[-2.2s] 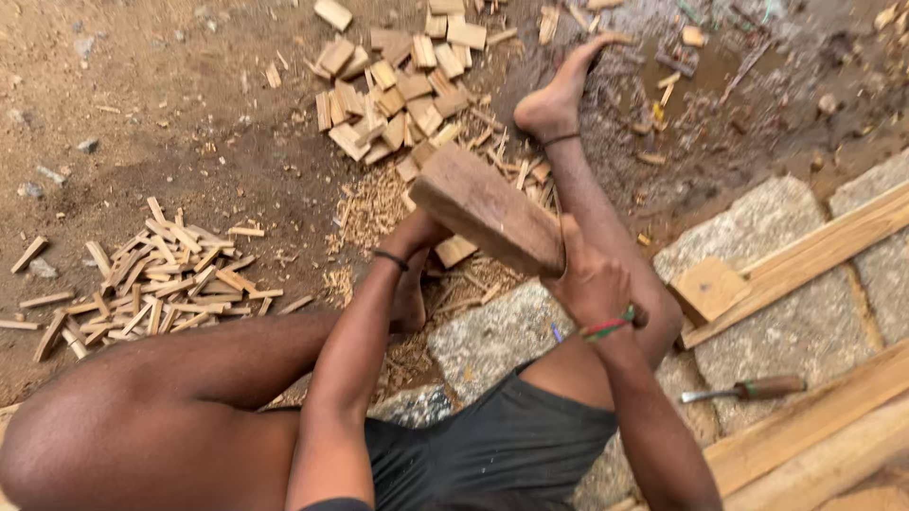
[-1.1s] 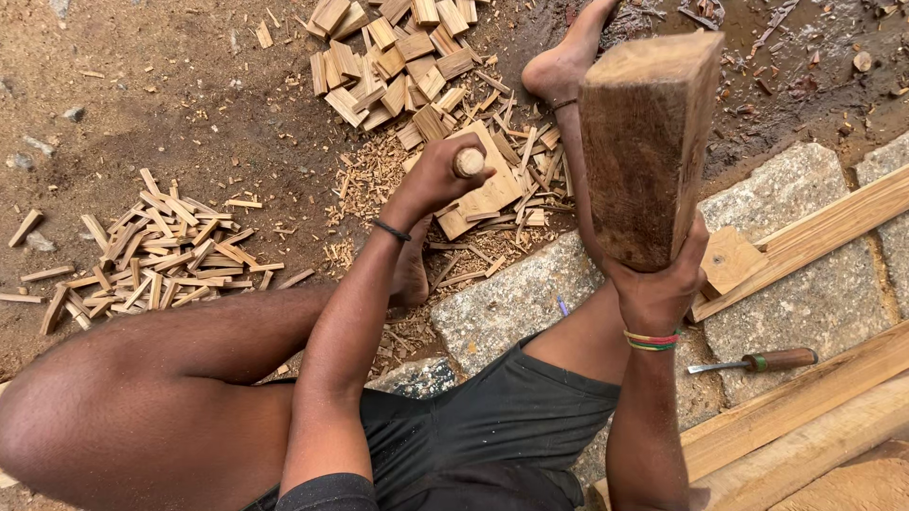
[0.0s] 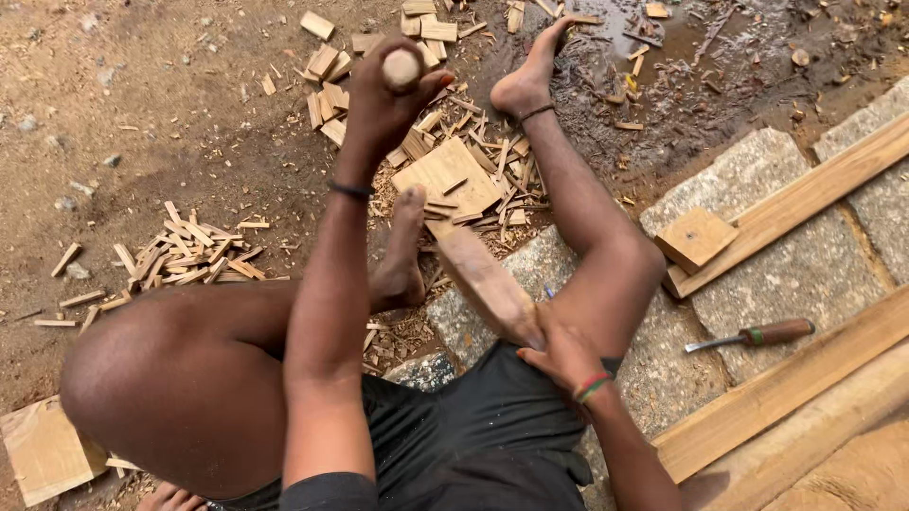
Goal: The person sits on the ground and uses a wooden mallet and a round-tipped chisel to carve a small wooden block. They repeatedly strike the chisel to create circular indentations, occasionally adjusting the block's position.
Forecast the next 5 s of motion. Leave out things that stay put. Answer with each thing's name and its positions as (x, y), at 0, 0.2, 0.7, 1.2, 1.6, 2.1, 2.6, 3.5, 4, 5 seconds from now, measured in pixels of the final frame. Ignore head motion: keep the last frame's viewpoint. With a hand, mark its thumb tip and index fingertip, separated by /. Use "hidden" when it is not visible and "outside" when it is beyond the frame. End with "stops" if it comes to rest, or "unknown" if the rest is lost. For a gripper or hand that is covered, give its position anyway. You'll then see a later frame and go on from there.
wooden mallet: (494, 291) (477, 307) (472, 300) stops
wide-bladed chisel with round wooden handle: (399, 71) (415, 67) (220, 63) (239, 160) (208, 159) (216, 174) (212, 177) (199, 150) (243, 186) (258, 153)
small wooden block: hidden hidden hidden hidden hidden hidden hidden hidden (410, 119) (422, 176)
left hand: (448, 83)/(425, 77) (480, 70)/(471, 61) (325, 88)/(302, 81) (296, 179)/(288, 167) (274, 187)/(264, 169) (272, 202)/(271, 181) (267, 196)/(260, 180) (263, 145)/(242, 136) (299, 191)/(283, 179) (315, 162)/(304, 154)
right hand: (521, 355)/(536, 308) (503, 342)/(517, 322) (491, 237)/(491, 220) (454, 211)/(458, 202) (451, 199)/(451, 182) (438, 218)/(438, 197) (453, 219)/(464, 206) (418, 125)/(420, 123) (410, 161)/(421, 134) (426, 200)/(421, 194)

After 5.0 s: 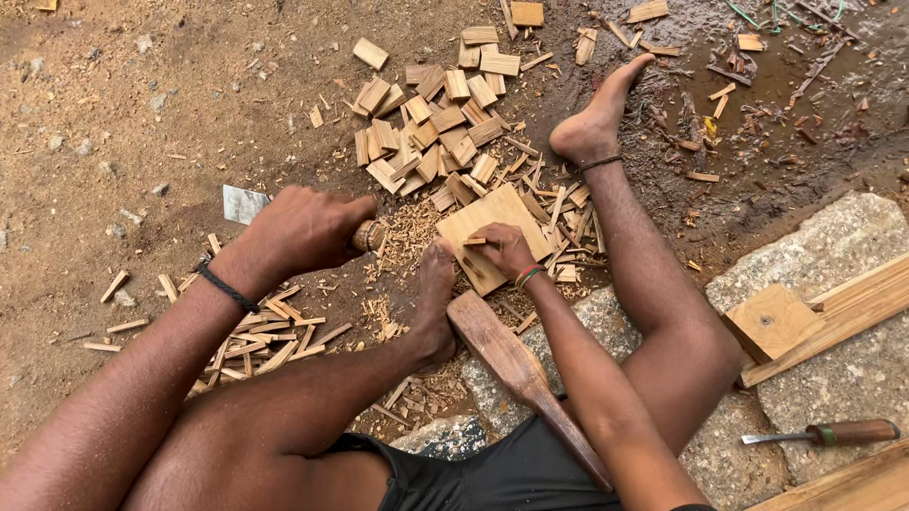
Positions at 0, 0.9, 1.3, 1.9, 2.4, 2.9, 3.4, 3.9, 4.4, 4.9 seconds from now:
wooden mallet: (521, 376) (521, 376) (536, 389) (895, 403) (801, 322) (886, 416) (901, 391) (562, 269) (670, 238) (744, 265)
wide-bladed chisel with round wooden handle: (305, 221) (319, 200) (488, 172) (507, 209) (540, 239) (510, 222) (501, 219) (494, 227) (488, 235) (501, 226)
left hand: (364, 230)/(353, 222) (378, 220)/(367, 191) (529, 194)/(507, 171) (538, 221)/(524, 214) (552, 249)/(553, 227) (531, 241)/(519, 234) (529, 232)/(514, 221) (507, 243)/(503, 218) (514, 250)/(500, 243) (527, 242)/(513, 234)
right hand: (475, 247)/(471, 239) (530, 402)/(550, 332) (545, 428)/(552, 380) (752, 442)/(905, 467) (693, 366)/(771, 366) (780, 380)/(865, 392) (777, 353)/(843, 353) (620, 292)/(621, 249) (643, 306)/(756, 269) (676, 319)/(794, 311)

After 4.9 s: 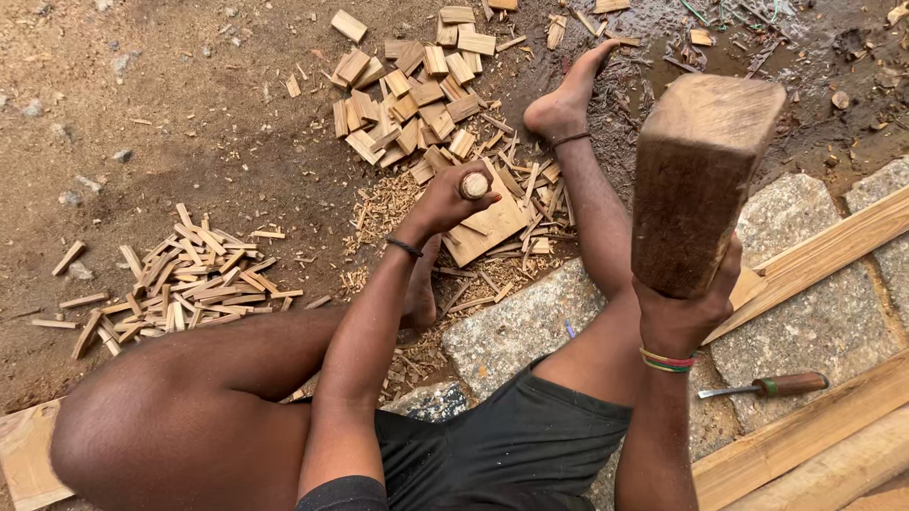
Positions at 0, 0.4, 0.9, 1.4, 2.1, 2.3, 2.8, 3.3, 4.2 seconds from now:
wooden mallet: (693, 199) (667, 196) (735, 172) (773, 158) (525, 184) (578, 153) (593, 179) (619, 171) (505, 201)
wide-bladed chisel with round wooden handle: (474, 186) (482, 183) (471, 182) (458, 171) (455, 198) (457, 201) (464, 191) (462, 177) hidden
left hand: (500, 200)/(485, 194) (504, 189)/(492, 182) (496, 196)/(479, 189) (489, 183)/(473, 176) (477, 215)/(468, 206) (481, 218)/(467, 211) (491, 210)/(476, 201) (493, 192)/(477, 183) (474, 194)/(472, 186)
right hand: (637, 256)/(735, 237) (619, 252)/(715, 233) (628, 242)/(736, 220) (646, 224)/(766, 197) (554, 235)/(606, 182) (586, 220)/(661, 181) (590, 244)/(685, 198) (600, 236)/(689, 198) (569, 230)/(582, 187)

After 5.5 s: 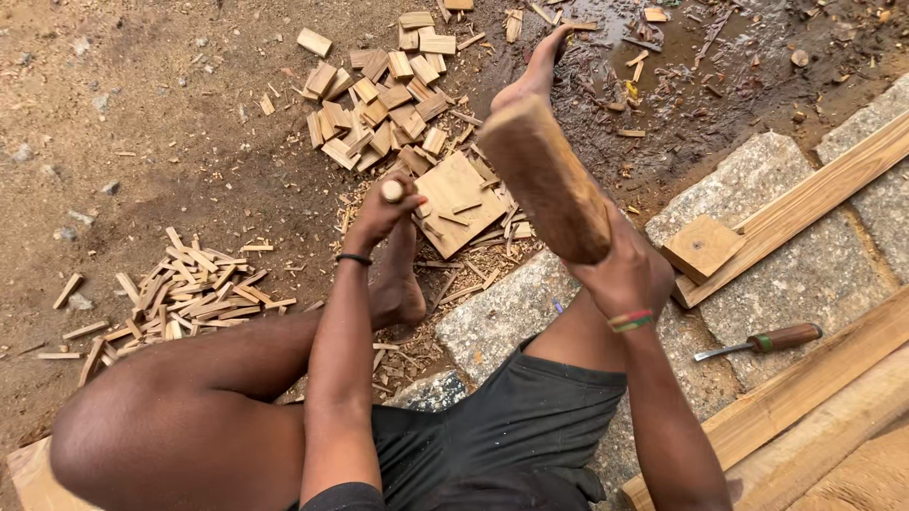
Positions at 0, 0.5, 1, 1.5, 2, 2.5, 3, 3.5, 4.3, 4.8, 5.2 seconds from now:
wooden mallet: (554, 187) (630, 342) (547, 353) (422, 163) stops
wide-bladed chisel with round wooden handle: (392, 192) (418, 120) (340, 38) (172, 135) (253, 204) (265, 200) (251, 199) (212, 120) (253, 177) (284, 170) (285, 157)
bunch of split wooden sticks: (450, 217) (450, 217) (450, 217) (450, 217) (450, 217) (438, 211) (465, 176) hidden hidden hidden hidden
small wooden block: hidden hidden hidden hidden hidden hidden hidden hidden (421, 111) (413, 144) (417, 168)
left hand: (427, 197)/(415, 193) (466, 125)/(447, 120) (424, 49)/(404, 46) (270, 152)/(261, 138) (320, 229)/(315, 209) (322, 221)/(315, 204) (311, 217)/(305, 200) (288, 108)/(260, 112) (308, 173)/(292, 158) (332, 166)/(321, 158) (342, 170)/(326, 143)
right hand: (565, 259)/(608, 196) (589, 359)/(626, 307) (525, 365)/(525, 345) (491, 185)/(488, 173) (457, 187)/(461, 181) (437, 221)/(448, 203) (464, 188)/(477, 181) (248, 231)/(266, 175) (422, 136)/(443, 135) (430, 168)/(430, 159) (434, 188)/(430, 177)

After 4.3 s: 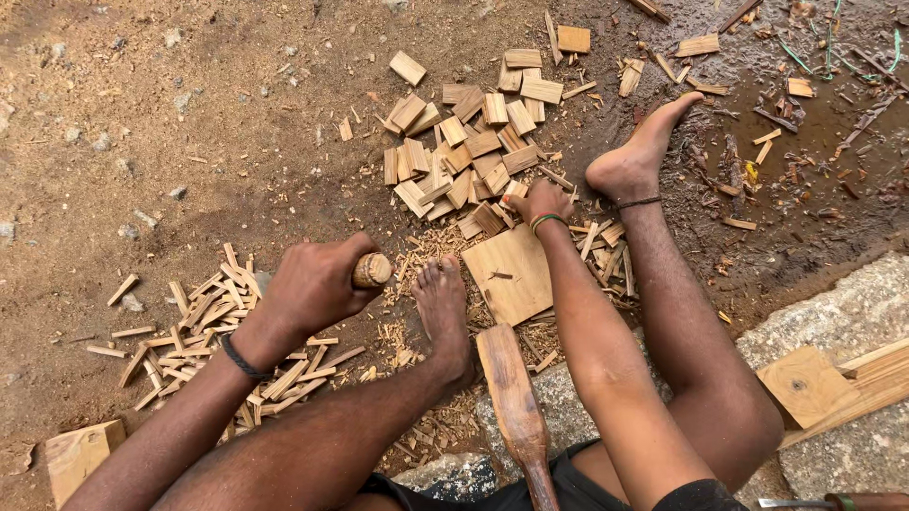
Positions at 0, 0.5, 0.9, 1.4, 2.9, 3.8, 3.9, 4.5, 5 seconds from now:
wooden mallet: (521, 419) (521, 419) (521, 419) (521, 419) outside outside outside outside outside
wide-bladed chisel with round wooden handle: (324, 277) (358, 274) (361, 267) (340, 259) (522, 225) (549, 244) (550, 245) (525, 232) (543, 254)
small wooden block: (514, 194) (500, 244) (498, 265) (500, 262) (503, 292) hidden hidden hidden hidden
left hand: (382, 276)/(368, 258) (409, 274)/(399, 264) (419, 285)/(408, 254) (399, 263)/(382, 249) (557, 237)/(543, 225) (575, 260)/(564, 241) (579, 261)/(567, 245) (560, 251)/(543, 243) (570, 274)/(551, 257)
right hand: (505, 200)/(528, 200) (508, 246)/(510, 234) (507, 264)/(506, 250) (509, 261)/(506, 245) (526, 481)/(559, 413) (743, 485)/(843, 454) (796, 507)/outside (723, 417)/(763, 406) outside

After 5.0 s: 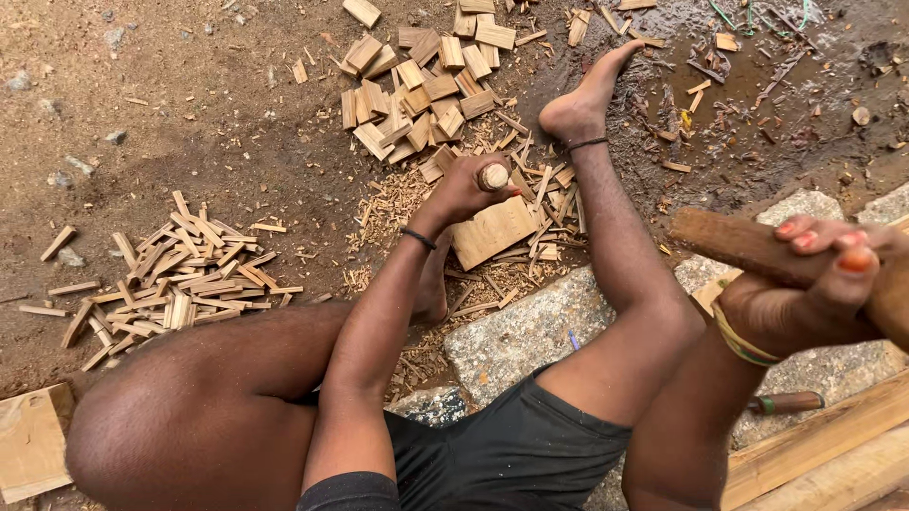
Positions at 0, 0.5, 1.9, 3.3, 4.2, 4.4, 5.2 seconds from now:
wooden mallet: (838, 270) (523, 214) (802, 201) (690, 156) (701, 151) (566, 157) (563, 277)
wide-bladed chisel with round wooden handle: (493, 177) hidden (488, 186) (464, 173) (468, 173) (464, 165) (428, 162)
left hand: (518, 194)/(501, 181) (503, 204)/(495, 188) (516, 200)/(497, 193) (495, 186)/(479, 178) (496, 187)/(482, 184) (488, 180)/(474, 172) (466, 168)/(454, 168)
right hand: (843, 247)/(867, 240) (553, 260)/(594, 222) (648, 243)/(784, 250) (621, 241)/(724, 201) (620, 224)/(739, 198) (571, 223)/(645, 166) (552, 341)/(579, 292)

